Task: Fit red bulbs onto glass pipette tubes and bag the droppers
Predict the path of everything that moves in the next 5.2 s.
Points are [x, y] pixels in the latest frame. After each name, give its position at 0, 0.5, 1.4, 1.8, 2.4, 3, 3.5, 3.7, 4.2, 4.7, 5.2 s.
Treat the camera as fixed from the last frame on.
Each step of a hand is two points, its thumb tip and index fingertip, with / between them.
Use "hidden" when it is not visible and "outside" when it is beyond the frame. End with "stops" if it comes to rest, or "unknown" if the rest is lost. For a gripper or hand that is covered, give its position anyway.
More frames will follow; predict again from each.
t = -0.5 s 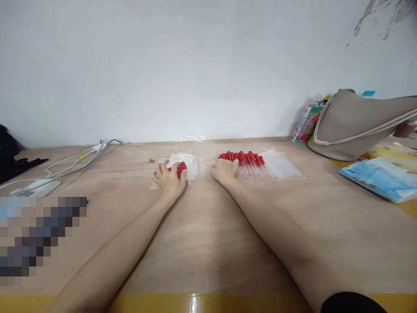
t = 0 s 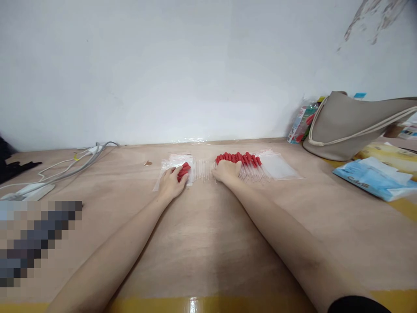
red rubber bulb: hidden hidden [209, 204] [213, 195] [212, 190] [213, 191] [223, 199] [204, 184] [211, 190] [213, 198] [213, 202]
clear glass pipette tube: hidden hidden [236, 182] [230, 192] [229, 193] [227, 194] [232, 201] [230, 191] [226, 192] [227, 198] [225, 200]
left hand: [187, 174]/[183, 167] [189, 172]/[188, 171] [210, 204]/[212, 202] [210, 196]/[216, 190] [212, 193]/[216, 192] [215, 195]/[218, 193] [219, 198]/[222, 197] [207, 187]/[210, 184] [214, 193]/[215, 192] [216, 200]/[219, 200] [219, 204]/[220, 203]
right hand: [216, 169]/[218, 171] [215, 167]/[218, 171] [244, 189]/[238, 185] [237, 194]/[235, 194] [236, 195]/[234, 195] [232, 198]/[232, 198] [230, 203]/[229, 205] [236, 194]/[234, 196] [232, 195]/[230, 195] [233, 196]/[230, 199] [227, 199]/[231, 206]

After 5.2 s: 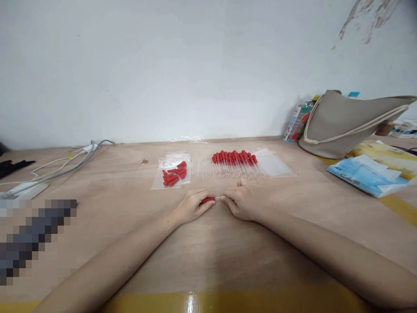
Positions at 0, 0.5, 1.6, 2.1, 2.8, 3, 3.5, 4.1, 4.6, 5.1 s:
red rubber bulb: [208, 200] [212, 191] hidden hidden hidden hidden hidden hidden hidden hidden
red rubber bulb: hidden hidden hidden hidden [197, 180] [204, 187] [205, 189] [206, 196] [205, 195] [212, 185]
clear glass pipette tube: hidden hidden hidden hidden [225, 181] [222, 184] [219, 190] [218, 195] [216, 193] [223, 190]
left hand: [214, 202]/[216, 201] [211, 196]/[212, 186] [209, 195]/[207, 196] [184, 170]/[186, 165] [198, 181]/[199, 178] [209, 190]/[209, 187] [210, 192]/[211, 191] [212, 197]/[212, 197] [211, 197]/[212, 197] [207, 193]/[207, 182]
right hand: [223, 197]/[227, 203] [225, 193]/[231, 201] [215, 171]/[217, 174] [228, 189]/[229, 186] [231, 184]/[232, 186] [229, 185]/[226, 183] [224, 191]/[220, 191] [222, 193]/[222, 198] [218, 193]/[220, 199] [223, 187]/[229, 196]

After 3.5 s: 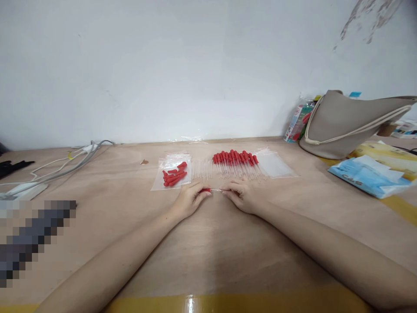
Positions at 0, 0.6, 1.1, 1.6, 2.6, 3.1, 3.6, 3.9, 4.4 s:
clear glass pipette tube: hidden hidden hidden hidden hidden hidden [228, 180] [224, 190] [222, 192]
left hand: [210, 193]/[211, 192] [213, 198]/[213, 198] [212, 198]/[212, 198] [207, 193]/[208, 183] [193, 180]/[191, 180] [184, 174]/[180, 175] [204, 195]/[205, 190] [209, 193]/[211, 194] [212, 193]/[214, 193]
right hand: [225, 192]/[221, 192] [223, 194]/[223, 198] [218, 193]/[221, 200] [224, 188]/[230, 196] [212, 167]/[215, 171] [211, 170]/[213, 172] [229, 183]/[225, 182] [232, 192]/[227, 191] [227, 195]/[223, 195]

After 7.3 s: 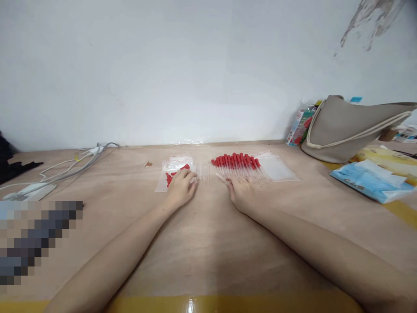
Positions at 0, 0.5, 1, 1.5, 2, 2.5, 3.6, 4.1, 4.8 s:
red rubber bulb: hidden [186, 164] [202, 193] [204, 191] [204, 192] [203, 197] [233, 162] hidden hidden
clear glass pipette tube: [225, 179] [226, 186] [228, 185] [218, 192] [217, 195] [216, 196] [239, 170] hidden hidden
left hand: [195, 180]/[197, 177] [188, 166]/[188, 166] [202, 192]/[203, 191] [208, 194]/[208, 191] [208, 195]/[209, 195] [209, 198]/[210, 199] [196, 193]/[197, 192] [198, 192]/[199, 190] [198, 192]/[195, 190]
right hand: [229, 184]/[226, 183] [233, 191]/[228, 190] [231, 191]/[226, 189] [225, 196]/[218, 195] [222, 199]/[215, 197] [221, 196]/[218, 198] [236, 165]/[239, 172] [234, 163]/[235, 164] [213, 171]/[215, 175]

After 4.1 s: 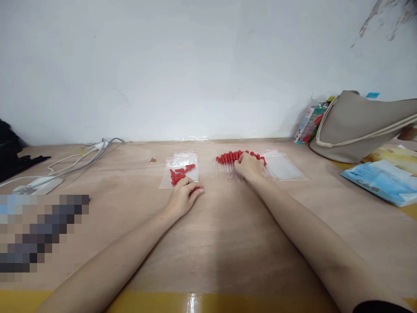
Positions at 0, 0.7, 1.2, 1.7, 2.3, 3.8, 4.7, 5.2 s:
red rubber bulb: [198, 189] [199, 186] [200, 188] [210, 193] [212, 196] [244, 161] hidden hidden
clear glass pipette tube: hidden hidden [224, 176] [224, 191] [224, 197] [250, 170] hidden hidden
left hand: [202, 189]/[203, 187] [202, 189]/[199, 187] [204, 190]/[205, 187] [215, 195]/[215, 193] [215, 198]/[214, 197] [211, 194]/[213, 185] [202, 183]/[201, 180] [189, 175]/[186, 168]
right hand: [239, 161]/[240, 161] [217, 168]/[219, 173] [224, 174]/[224, 175] [230, 194]/[225, 192] [227, 198]/[225, 199] [247, 168]/[247, 172] [244, 169]/[243, 171] [218, 169]/[220, 174]

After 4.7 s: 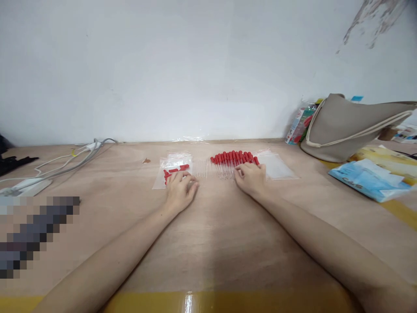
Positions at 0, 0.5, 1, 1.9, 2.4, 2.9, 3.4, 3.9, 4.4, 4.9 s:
red rubber bulb: hidden hidden hidden [206, 192] [206, 191] [211, 200] [206, 200] [206, 198] [222, 159] hidden
clear glass pipette tube: hidden hidden [228, 185] [226, 188] [222, 192] [222, 197] [220, 198] [217, 198] [227, 166] hidden
left hand: [196, 184]/[195, 180] [183, 175]/[180, 168] [191, 180]/[188, 168] [211, 195]/[212, 191] [210, 193]/[212, 191] [212, 201]/[215, 202] [212, 201]/[213, 201] [211, 199]/[212, 198] [206, 194]/[206, 193] [206, 195]/[206, 193]
right hand: [237, 169]/[237, 171] [213, 169]/[214, 174] [227, 186]/[230, 192] [233, 190]/[232, 192] [229, 195]/[228, 197] [229, 194]/[227, 197] [226, 196]/[226, 201] [221, 197]/[225, 202] [224, 165]/[226, 172] [214, 164]/[219, 168]

